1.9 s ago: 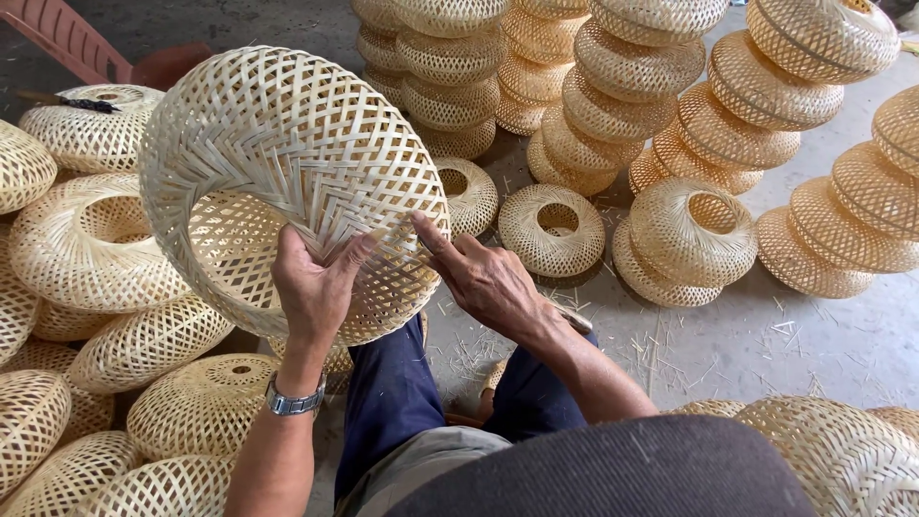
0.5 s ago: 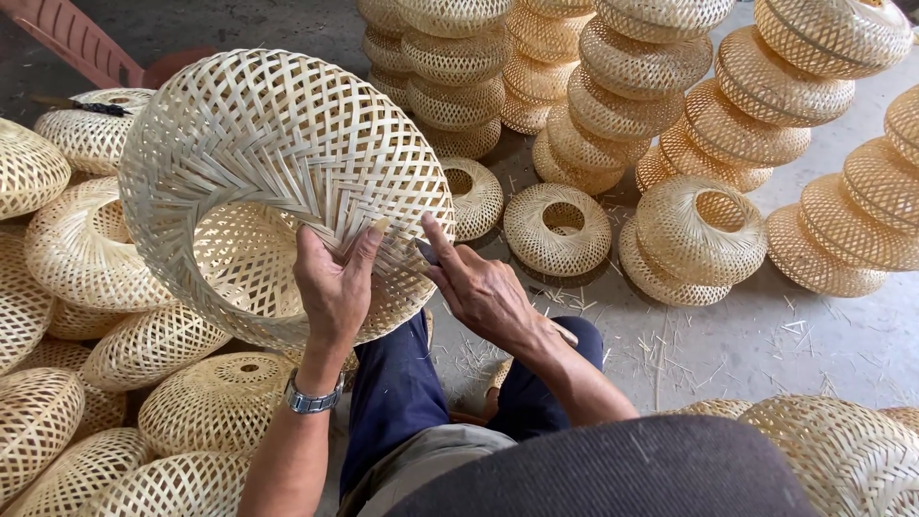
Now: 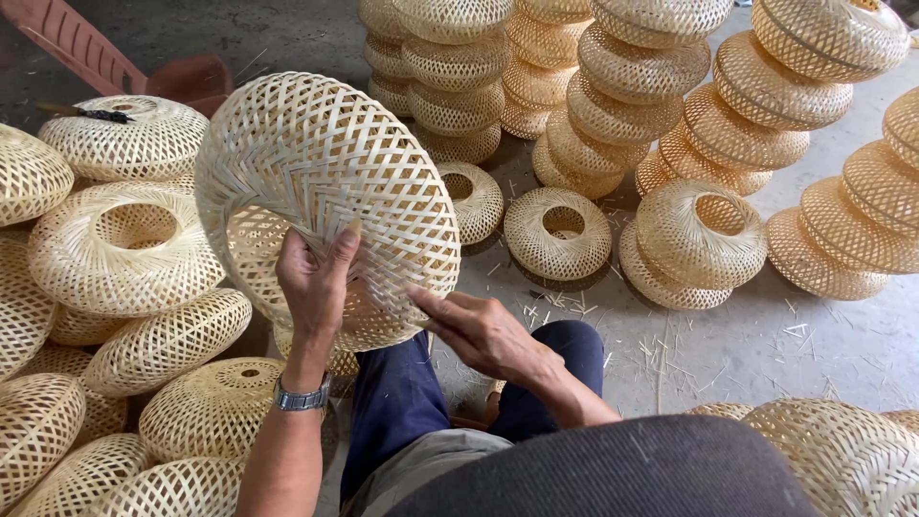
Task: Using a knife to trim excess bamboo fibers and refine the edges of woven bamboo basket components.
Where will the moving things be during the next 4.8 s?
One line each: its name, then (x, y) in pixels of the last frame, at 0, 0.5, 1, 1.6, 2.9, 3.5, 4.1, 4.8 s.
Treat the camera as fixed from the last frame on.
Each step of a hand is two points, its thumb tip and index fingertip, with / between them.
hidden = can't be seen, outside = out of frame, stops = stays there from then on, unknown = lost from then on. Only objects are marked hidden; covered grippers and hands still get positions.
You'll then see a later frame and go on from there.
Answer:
round woven bamboo lampshade: (327, 210) (367, 206) (374, 219) (363, 218) (332, 223) (297, 218) (314, 226) (311, 237)
long wooden-handled knife: (481, 345) (503, 289) (489, 284) (505, 303) (484, 298) (481, 343) (508, 318) (475, 315)
left hand: (348, 232)/(338, 231) (332, 245)/(337, 236) (325, 258)/(341, 237) (299, 261)/(318, 232) (368, 282)/(352, 280) (382, 286)/(353, 284) (384, 286)/(359, 285) (393, 287)/(383, 290)
right hand: (427, 332)/(408, 289) (453, 276)/(477, 224) (435, 287)/(453, 233) (434, 291)/(438, 222) (470, 260)/(476, 216) (448, 274)/(460, 225) (489, 254)/(495, 228) (450, 292)/(464, 242)

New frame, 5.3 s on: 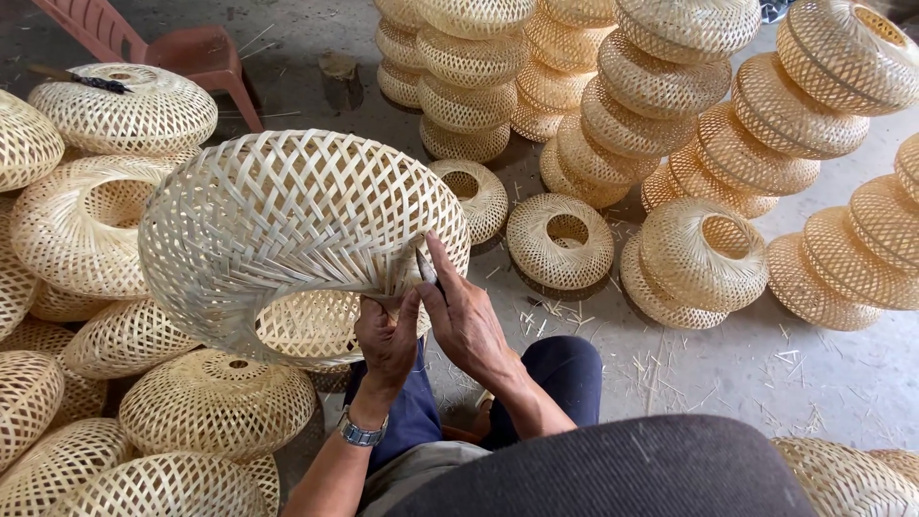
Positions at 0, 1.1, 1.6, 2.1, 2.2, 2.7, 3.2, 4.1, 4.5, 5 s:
round woven bamboo lampshade: (304, 247) (304, 241) (307, 243) (343, 233) (348, 233) (359, 234) (376, 232) (304, 211) (317, 219) (281, 221)
long wooden-handled knife: (451, 312) (469, 317) (470, 298) (512, 295) (514, 297) (557, 272) (539, 305) (534, 315) (519, 324) (500, 335)
left hand: (416, 298)/(408, 284) (400, 287)/(396, 285) (404, 295)/(397, 285) (394, 291)/(393, 275) (396, 292)/(396, 275) (395, 296)/(396, 277) (405, 297)/(399, 276) (417, 300)/(385, 305) (421, 301)/(390, 303) (426, 302)/(402, 300)
right hand: (423, 288)/(435, 228) (441, 285)/(445, 243) (433, 274)/(448, 218) (450, 276)/(432, 233) (452, 279)/(436, 235) (541, 222)/(552, 185) (476, 282)/(481, 218) (461, 295)/(472, 232) (453, 301)/(460, 239) (457, 279)/(473, 220)

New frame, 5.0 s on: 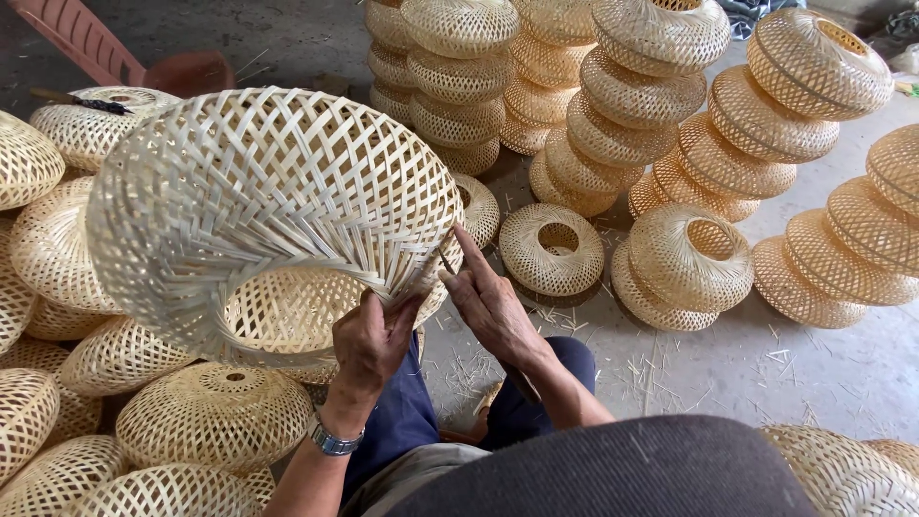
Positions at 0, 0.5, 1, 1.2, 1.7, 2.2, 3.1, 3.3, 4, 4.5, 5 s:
round woven bamboo lampshade: (276, 227) (319, 225) (332, 228) (344, 239) (378, 276) (374, 266) (392, 264) (388, 263) (352, 233) (368, 225) (348, 226)
long wooden-handled knife: (490, 332) (536, 294) (550, 292) (557, 290) (564, 300) (544, 320) (571, 334) (578, 336) (521, 386) (521, 357) (549, 310)
left hand: (418, 303)/(395, 302) (409, 299)/(380, 303) (415, 301)/(389, 292) (408, 303)/(382, 303) (400, 307)/(407, 293) (406, 309)/(397, 297) (438, 308)/(420, 301) (439, 315)/(417, 307) (430, 290)/(399, 297) (424, 296)/(408, 285) (428, 295)/(402, 292)
right hand: (447, 279)/(460, 222) (465, 290)/(467, 225) (470, 290)/(453, 237) (479, 286)/(443, 258) (490, 304)/(447, 289) (478, 319)/(455, 285) (504, 324)/(491, 284) (507, 331)/(490, 297) (477, 357)/(480, 319) (488, 328)/(500, 279) (476, 300)/(477, 243)

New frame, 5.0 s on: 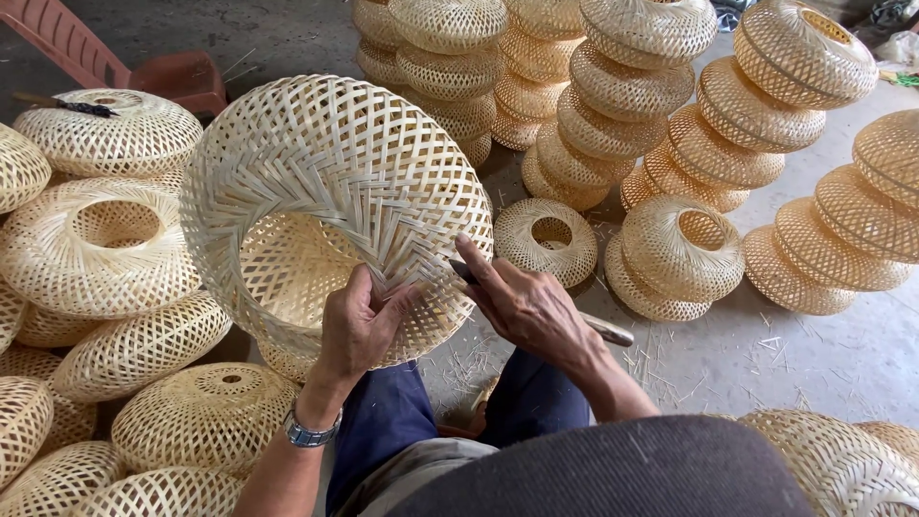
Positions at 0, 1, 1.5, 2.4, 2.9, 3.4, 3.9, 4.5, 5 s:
round woven bamboo lampshade: (336, 223) (352, 241) (339, 230) (364, 252) (338, 227) (333, 233) (320, 237) (330, 240) (325, 226)
long wooden-handled knife: (540, 302) (515, 330) (532, 312) (557, 299) (501, 314) (517, 317) (485, 313) (544, 296) (487, 310)
left hand: (418, 290)/(393, 288) (407, 283)/(392, 285) (404, 277)/(392, 276) (399, 282)/(402, 267) (412, 286)/(400, 288) (413, 284)/(394, 291) (415, 291)/(399, 293) (400, 288)/(387, 293) (403, 289)/(390, 294)
right hand: (467, 294)/(466, 237) (459, 325)/(445, 296) (456, 299)/(455, 239) (535, 238)/(543, 204) (458, 293)/(453, 239) (471, 287)/(470, 241) (441, 287)/(441, 238) (521, 244)/(537, 208) (442, 287)/(440, 236)

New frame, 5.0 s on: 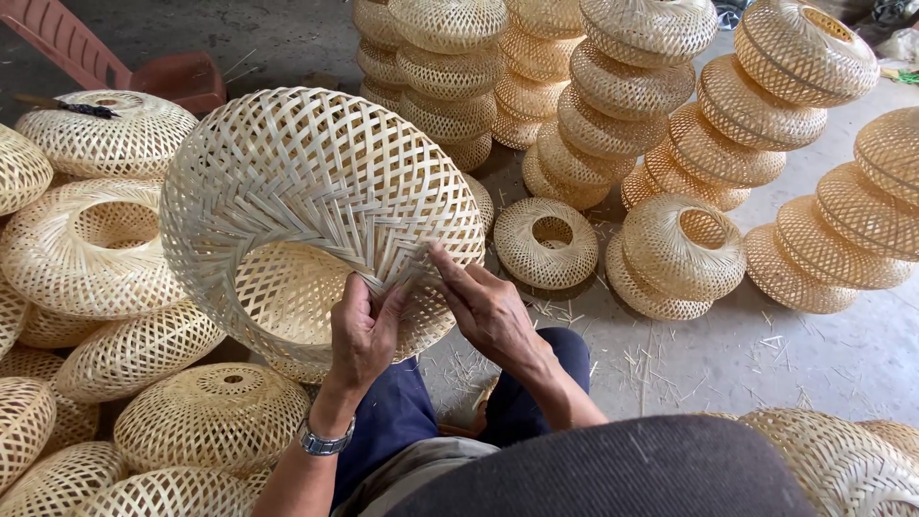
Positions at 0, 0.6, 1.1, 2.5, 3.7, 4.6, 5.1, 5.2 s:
round woven bamboo lampshade: (323, 228) (337, 231) (334, 236) (337, 244) (321, 238) (334, 244) (341, 249) (341, 249)
long wooden-handled knife: (485, 312) (503, 318) (518, 322) (529, 304) (507, 309) (527, 304) stops
left hand: (402, 291)/(388, 296) (406, 293)/(393, 297) (393, 294)/(384, 295) (380, 293)/(377, 284) (395, 304)/(378, 308) stops
right hand: (441, 289)/(438, 237) (471, 283)/(474, 248) (486, 278)/(496, 231) (503, 265)/(518, 227) (452, 283)/(466, 223) (459, 281)/(465, 223) (456, 289)/(455, 234) (455, 290)/(453, 235)

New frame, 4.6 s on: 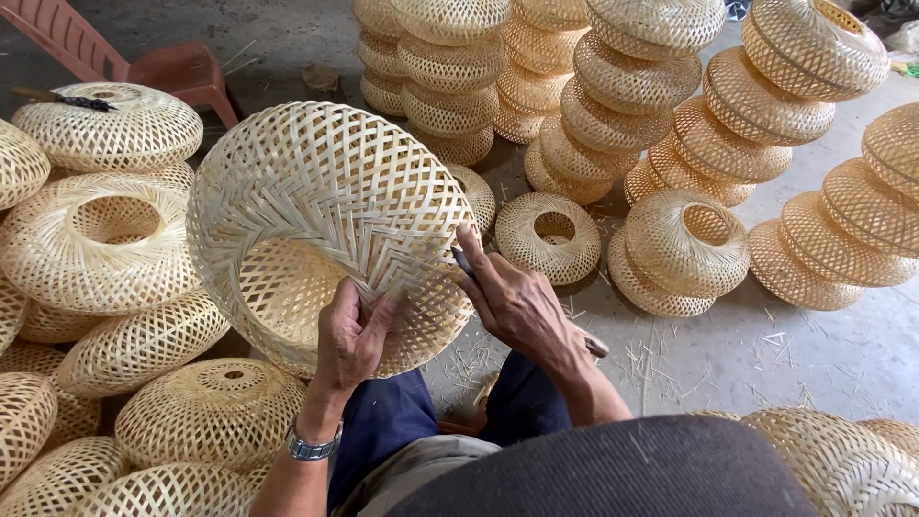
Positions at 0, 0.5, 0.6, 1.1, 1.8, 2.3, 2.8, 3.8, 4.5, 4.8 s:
round woven bamboo lampshade: (335, 241) (342, 247) (341, 246) (362, 270) (337, 246) (341, 248) (343, 248) (346, 250) (358, 260) (366, 263)
long wooden-handled knife: (528, 303) (529, 306) (530, 306) (536, 299) (491, 304) (484, 303) (484, 302) (492, 321) (504, 317) (509, 315)
left hand: (396, 300)/(378, 304) (395, 303)/(386, 293) (394, 301)/(386, 293) (381, 298)/(386, 285) (406, 308)/(386, 308) (411, 309)/(395, 304) (410, 311)/(393, 306) (407, 304)/(397, 299) (379, 268)/(378, 301) (391, 261)/(390, 278)
right hand: (460, 280)/(466, 221) (457, 287)/(456, 232) (456, 288)/(454, 233) (485, 266)/(483, 224) (446, 281)/(454, 250) (440, 279)/(450, 258) (439, 283)/(448, 261) (446, 285)/(458, 242) (453, 296)/(490, 246) (477, 279)/(501, 237)

